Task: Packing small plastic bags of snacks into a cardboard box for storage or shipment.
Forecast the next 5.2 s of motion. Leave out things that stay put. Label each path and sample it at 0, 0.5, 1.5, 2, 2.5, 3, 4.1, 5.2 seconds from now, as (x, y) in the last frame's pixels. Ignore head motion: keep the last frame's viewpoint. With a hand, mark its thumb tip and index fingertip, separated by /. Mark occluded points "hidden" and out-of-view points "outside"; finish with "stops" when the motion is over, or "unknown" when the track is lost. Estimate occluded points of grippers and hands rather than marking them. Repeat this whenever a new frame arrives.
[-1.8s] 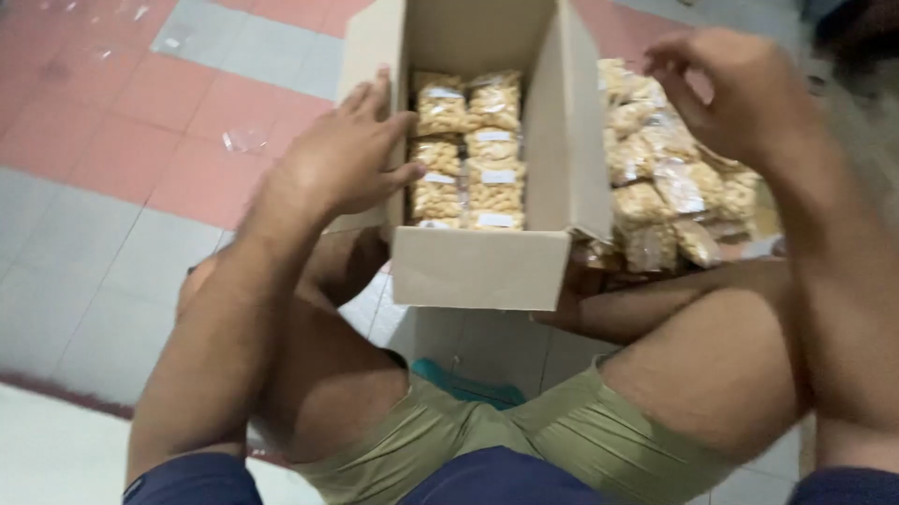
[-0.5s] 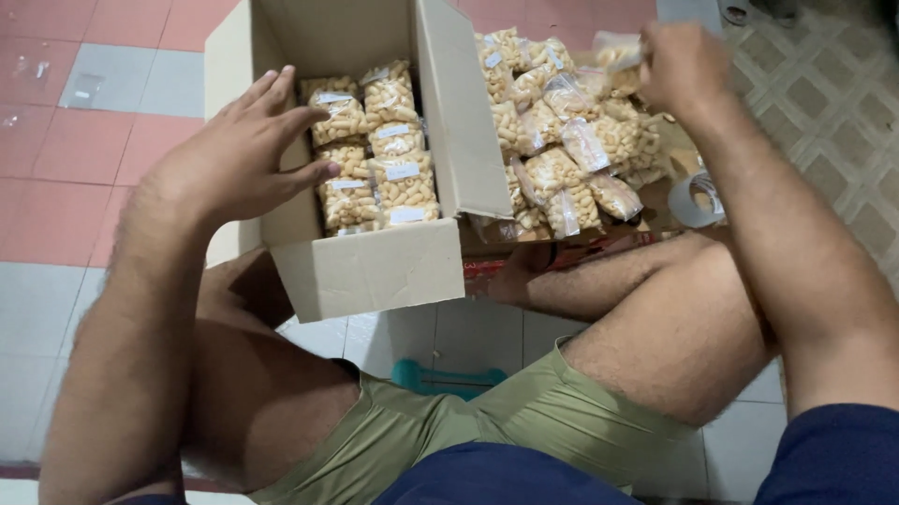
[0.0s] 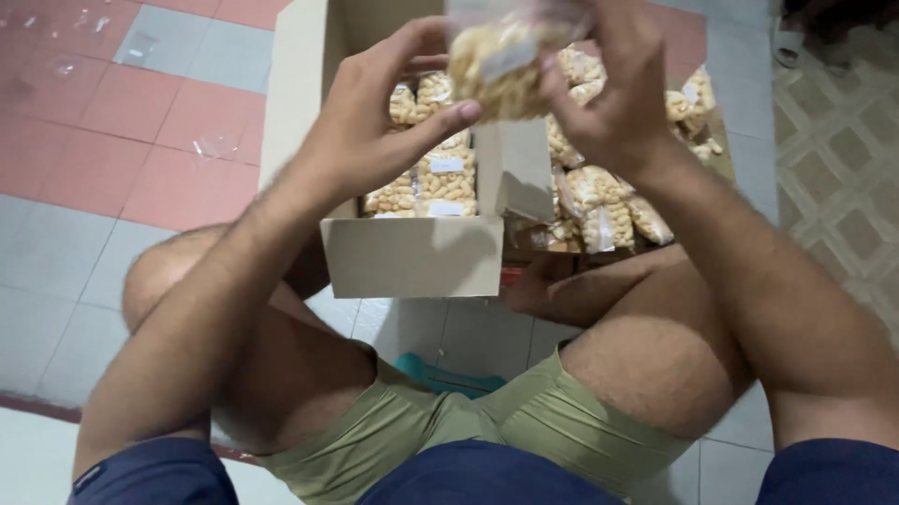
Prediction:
clear zip bag of macaroni snacks with price label: (508, 63) (452, 59) (426, 62) (421, 52) (431, 67) (424, 65) (467, 49) (449, 40)
left hand: (480, 107)/(467, 46) (445, 74)/(436, 43) (419, 74)/(428, 52) (412, 72)/(415, 50) (422, 71)/(424, 60) (407, 60)/(411, 51) (448, 114)/(397, 42) (443, 113)/(383, 22)
right hand: (548, 49)/(552, 17) (496, 47)/outside (457, 103)/(459, 6) (452, 96)/outside (470, 62)/outside (476, 68)/(459, 5) (462, 86)/(489, 19) (466, 77)/(487, 12)

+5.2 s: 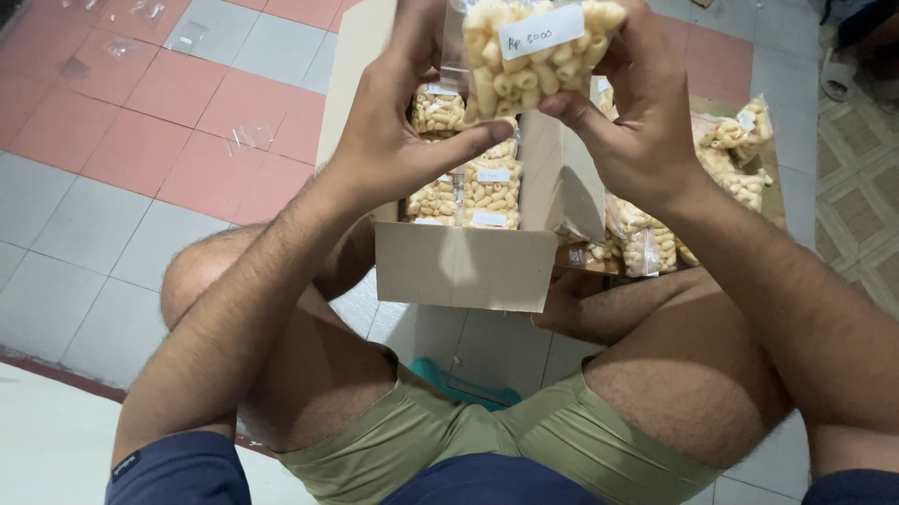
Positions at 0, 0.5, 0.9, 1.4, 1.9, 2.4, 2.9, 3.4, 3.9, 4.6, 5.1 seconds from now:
clear zip bag of macaroni snacks with price label: (528, 53) (513, 63) (503, 69) (503, 78) (508, 86) (509, 84) (514, 83) (522, 85) (522, 88) (489, 73) (418, 132)
left hand: (513, 126)/(464, 31) (480, 115)/(457, 84) (482, 115)/(448, 94) (480, 122)/(449, 98) (480, 124)/(456, 93) (477, 119)/(455, 85) (476, 121)/(458, 87) (483, 124)/(468, 87) (484, 126)/(462, 92) (491, 124)/(449, 108) (413, 122)/(375, 132)
right hand: (540, 91)/(569, 27) (515, 98)/(573, 20) (495, 114)/(534, 38) (501, 119)/(541, 41) (526, 87)/(558, 34) (547, 67)/(568, 20) (567, 48)/(585, 21) (584, 54)/(542, 61) (581, 45)/(551, 50) (483, 122)/(520, 54) (430, 150)/(423, 118)

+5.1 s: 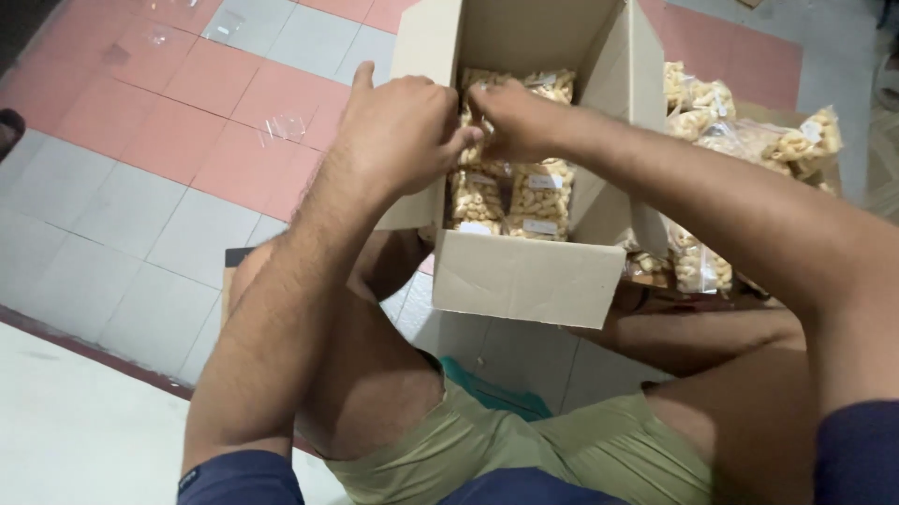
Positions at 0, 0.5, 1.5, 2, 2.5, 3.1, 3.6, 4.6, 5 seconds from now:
clear zip bag of macaroni snacks with price label: (475, 137) (477, 143) (490, 160) (490, 160) (490, 160) (490, 160) hidden hidden hidden
clear zip bag of macaroni snacks: hidden hidden hidden (782, 164) (779, 165) (791, 106) (661, 143) (620, 112) (616, 110)
left hand: (481, 129)/(439, 138) (480, 159)/(443, 148) (456, 118)/(426, 122) (487, 88)/(445, 109) (490, 88)/(449, 103) (512, 96)/(474, 108) (651, 135)/(645, 107) (594, 102)/(597, 94) (593, 104)/(595, 79)
right hand: (485, 155)/(479, 122) (493, 155)/(483, 143) (777, 141)/(768, 115) (798, 202)/(733, 162) (761, 183)/(737, 169) (822, 81)/(851, 71) (715, 75)/(788, 65) (630, 138)/(645, 62) (622, 140)/(625, 80)

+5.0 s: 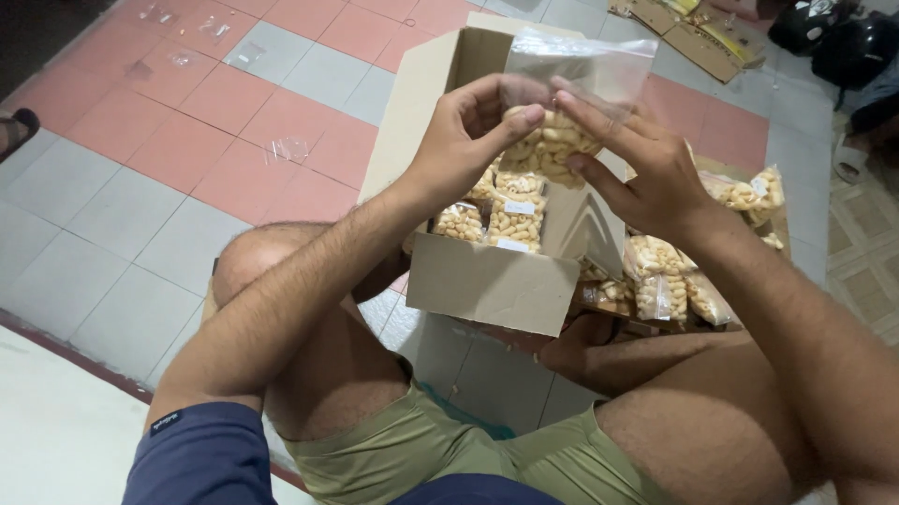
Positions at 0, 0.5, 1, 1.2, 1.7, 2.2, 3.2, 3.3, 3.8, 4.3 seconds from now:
clear zip bag of macaroni snacks: (562, 126) (563, 125) (571, 119) (570, 122) (584, 116) (583, 117) (577, 114) (574, 114) (567, 112) (555, 107)
left hand: (539, 116)/(544, 99) (534, 110)/(540, 110) (543, 112)/(547, 122) (540, 114)/(546, 112) (569, 158)/(557, 86) (572, 155)/(542, 87) (556, 162)/(542, 101) (554, 162)/(537, 106) (546, 155)/(542, 101) (548, 151)/(540, 99)
right hand: (572, 155)/(567, 101) (548, 185)/(582, 86) (560, 136)/(586, 95) (557, 130)/(583, 97) (565, 134)/(607, 89) (574, 143)/(611, 83) (554, 149)/(609, 75) (552, 147)/(609, 72) (546, 149)/(600, 76) (549, 140)/(586, 63)

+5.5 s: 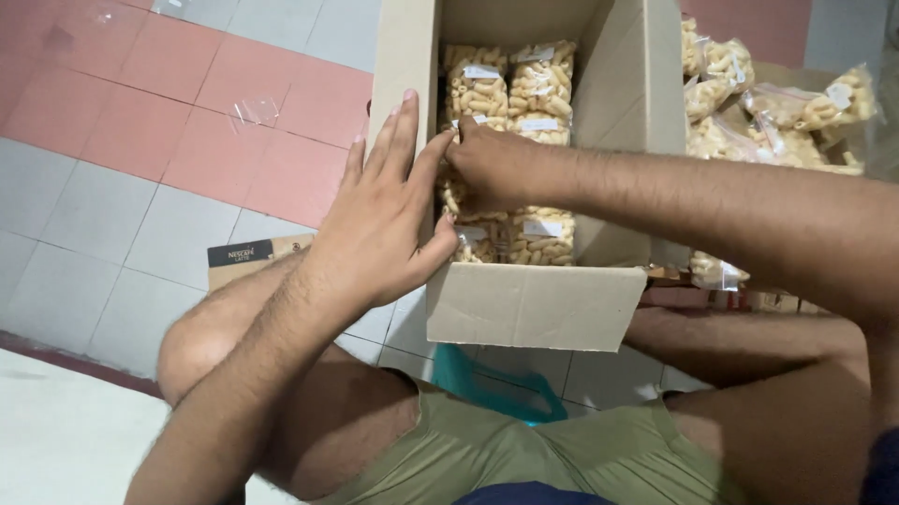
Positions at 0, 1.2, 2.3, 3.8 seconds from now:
clear zip bag of macaroni snacks: (461, 189) (488, 196) (488, 196) hidden
clear snack bag with red zip strip and label: hidden (737, 165) (699, 138) (581, 111)
left hand: (450, 221)/(445, 135) (441, 229)/(480, 155) (621, 266)/(613, 222) (582, 154)/(555, 102)
right hand: (466, 205)/(447, 170) (797, 83)/(787, 70) (672, 184)/(666, 119) (653, 133)/(608, 86)

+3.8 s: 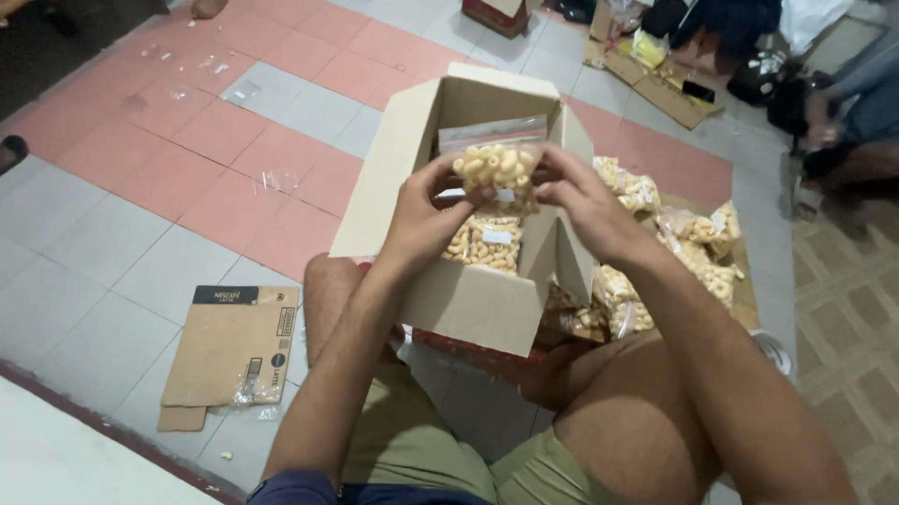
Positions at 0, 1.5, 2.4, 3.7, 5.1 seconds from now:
clear snack bag with red zip strip and label: (494, 166) (508, 173) (510, 194) (506, 194) (499, 188)
right hand: (538, 186)/(514, 158) (514, 180)/(515, 158) (520, 181)/(515, 170) (505, 199)/(519, 151) (497, 216)/(495, 164)

